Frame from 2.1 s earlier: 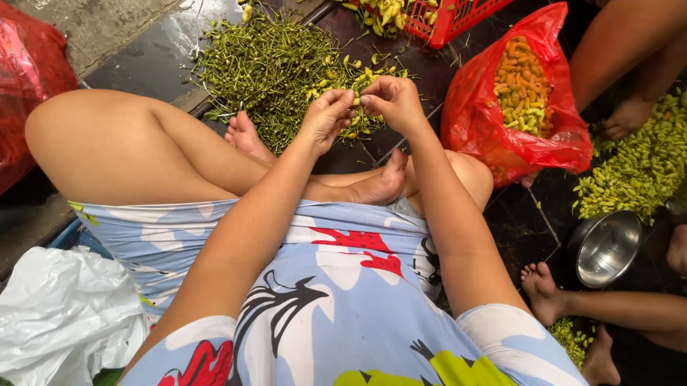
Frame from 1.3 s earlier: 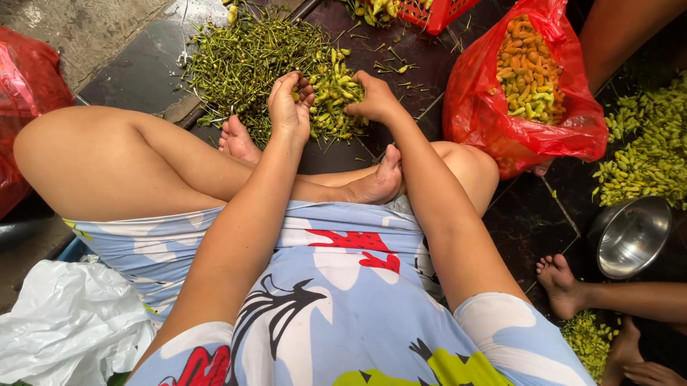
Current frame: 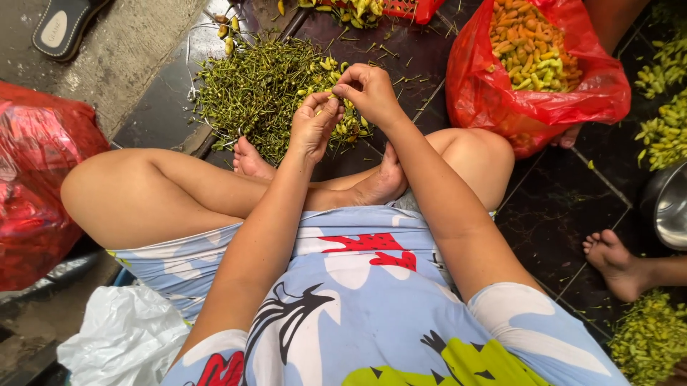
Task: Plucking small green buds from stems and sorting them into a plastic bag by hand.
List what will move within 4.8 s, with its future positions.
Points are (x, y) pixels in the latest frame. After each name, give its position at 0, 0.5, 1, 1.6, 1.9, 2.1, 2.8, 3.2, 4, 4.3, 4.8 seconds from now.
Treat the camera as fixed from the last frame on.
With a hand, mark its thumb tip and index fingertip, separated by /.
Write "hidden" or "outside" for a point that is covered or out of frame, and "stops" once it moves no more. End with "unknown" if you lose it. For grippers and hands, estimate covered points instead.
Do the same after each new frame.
handful of small green buds: (321, 108) (330, 98) (298, 110) (319, 108) (303, 104) (307, 104) (333, 109) (297, 94) (302, 97) (288, 94) (297, 88)
left hand: (335, 102)/(329, 96) (328, 97)/(324, 94) (297, 92)/(294, 92) (321, 92)/(321, 91) (291, 82)/(302, 91) (301, 85)/(305, 88) (331, 97)/(336, 102) (285, 74)/(292, 81) (319, 88)/(313, 84) (271, 80)/(279, 71) (289, 63)/(304, 67)
right hand: (333, 88)/(338, 89) (333, 76)/(336, 88) (333, 106)/(334, 102) (339, 70)/(338, 63) (341, 87)/(337, 69) (342, 90)/(345, 82) (334, 109)/(340, 116) (339, 82)/(333, 74) (334, 82)/(329, 77) (341, 71)/(342, 71) (312, 78)/(317, 66)

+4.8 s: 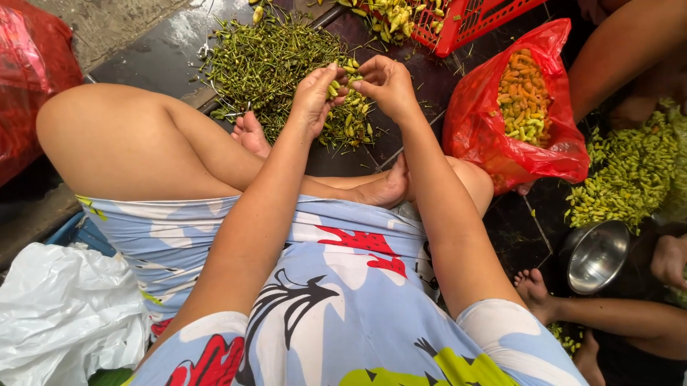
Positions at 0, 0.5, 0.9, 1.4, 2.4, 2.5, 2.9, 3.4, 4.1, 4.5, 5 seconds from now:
handful of small green buds: (333, 89) (326, 82) (328, 86) (332, 83) (329, 82) (331, 81) (339, 86) (310, 77) (322, 73) (316, 79) (314, 80)
left hand: (335, 63)/(344, 71) (344, 72)/(341, 70) (349, 77)/(343, 78) (351, 77)/(349, 75) (348, 69)/(345, 74) (349, 72)/(347, 73) (359, 91)/(353, 86) (330, 61)/(324, 74) (318, 55)/(319, 57) stops
right hand: (351, 85)/(359, 75) (347, 86)/(349, 75) (354, 82)/(354, 85) (353, 77)/(355, 73) (350, 71)/(354, 75) (352, 69)/(354, 76) (365, 61)/(368, 68) (342, 100)/(345, 96) (342, 95)/(330, 85) (344, 104)/(342, 98) (344, 112)/(342, 106)

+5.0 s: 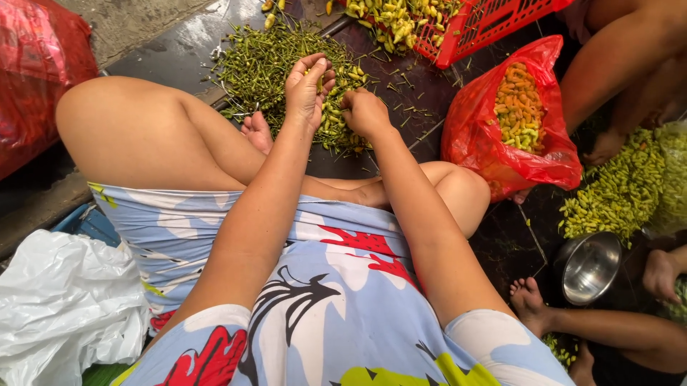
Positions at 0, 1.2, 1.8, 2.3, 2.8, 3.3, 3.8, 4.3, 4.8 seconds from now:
left hand: (323, 60)/(323, 56) (338, 78)/(332, 74) (341, 73)/(345, 68) (339, 78)/(334, 77) (348, 82)/(346, 81) (330, 61)/(334, 54) (347, 80)/(342, 82) (319, 59)/(318, 64) (347, 77)/(342, 79)
right hand: (345, 113)/(343, 108) (355, 92)/(358, 92) (343, 109)/(355, 110) (355, 91)/(362, 88) (355, 69)/(354, 81) (328, 129)/(335, 121) (348, 77)/(347, 77) (336, 129)/(335, 121) (349, 78)/(353, 80)

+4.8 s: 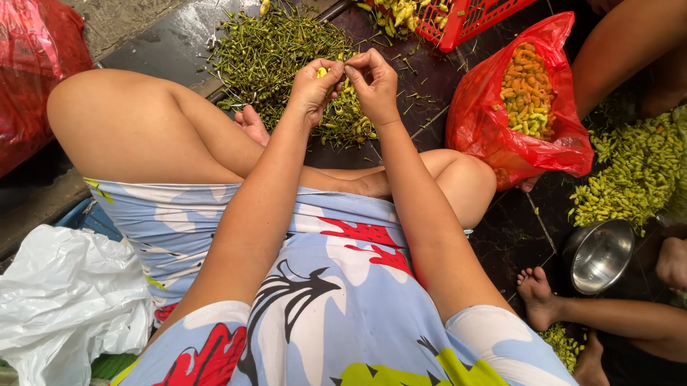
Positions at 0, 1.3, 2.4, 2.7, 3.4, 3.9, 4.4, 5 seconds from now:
handful of small green buds: (322, 73) (322, 72) (327, 70) (325, 74) (306, 67) (318, 70) (317, 70) (330, 74)
left hand: (344, 65)/(340, 67) (341, 68)/(339, 64) (348, 67)/(345, 69) (336, 51)/(335, 56) (329, 56)/(324, 52) (341, 64)/(338, 65) (338, 63)/(339, 59) (352, 74)/(348, 75)
right hand: (345, 66)/(351, 67) (345, 60)/(347, 64) (355, 60)/(353, 62) (326, 93)/(335, 90) (348, 72)/(349, 73) (348, 74)/(346, 79) (354, 60)/(353, 61) (360, 57)/(357, 58)

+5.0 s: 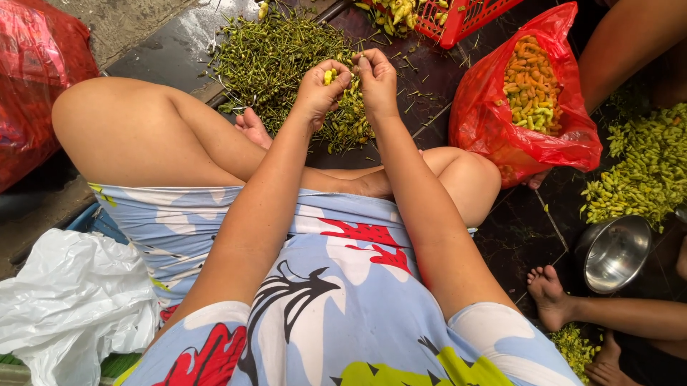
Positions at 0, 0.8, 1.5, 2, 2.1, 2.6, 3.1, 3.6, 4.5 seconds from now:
handful of small green buds: (330, 76) (309, 71) (316, 78) (310, 68) (310, 73) (322, 72) (325, 82) (328, 78) (329, 77)
left hand: (351, 75)/(347, 76) (325, 54)/(331, 56) (318, 45)/(319, 51) (329, 59)/(329, 51) (331, 65)/(328, 60) (342, 64)/(337, 65) (339, 61)/(341, 59) (333, 52)/(339, 51) (350, 71)/(346, 73)
right hand: (359, 57)/(356, 59) (349, 83)/(353, 86) (316, 112)/(334, 119) (336, 94)/(339, 93) (340, 79)/(341, 78) (344, 66)/(344, 68) (349, 87)/(349, 92) (334, 92)/(342, 98) (368, 55)/(365, 65)

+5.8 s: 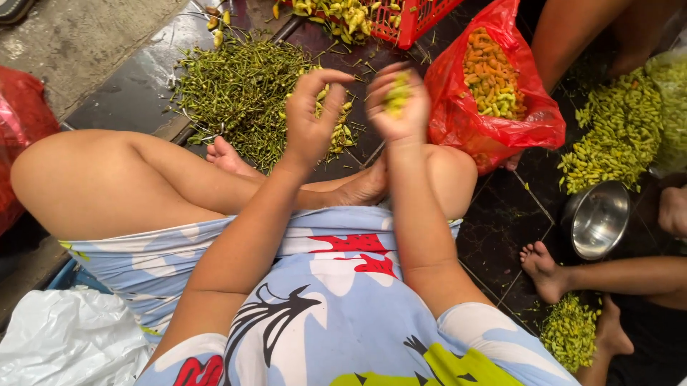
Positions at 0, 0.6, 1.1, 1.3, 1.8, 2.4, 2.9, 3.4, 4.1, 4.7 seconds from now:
small bunch of green buds: hidden hidden hidden (304, 75) (261, 76) (285, 91) (280, 91) (283, 95) (279, 93) (285, 91)
left hand: (340, 87)/(350, 82) (241, 66)/(242, 58) (279, 76)/(279, 75) (304, 78)/(299, 78) (257, 80)/(256, 72) (303, 76)/(303, 84) (275, 71)/(283, 71) (302, 80)/(297, 81) (274, 76)/(275, 72) (302, 81)/(299, 82)
right hand: (407, 72)/(408, 66) (430, 51)/(434, 39) (322, 93)/(326, 89) (314, 76)/(319, 79) (299, 104)/(295, 92) (310, 82)/(313, 93) (316, 94)/(312, 85) (308, 88)/(319, 94) (306, 94)/(308, 86) (305, 77)/(308, 82)

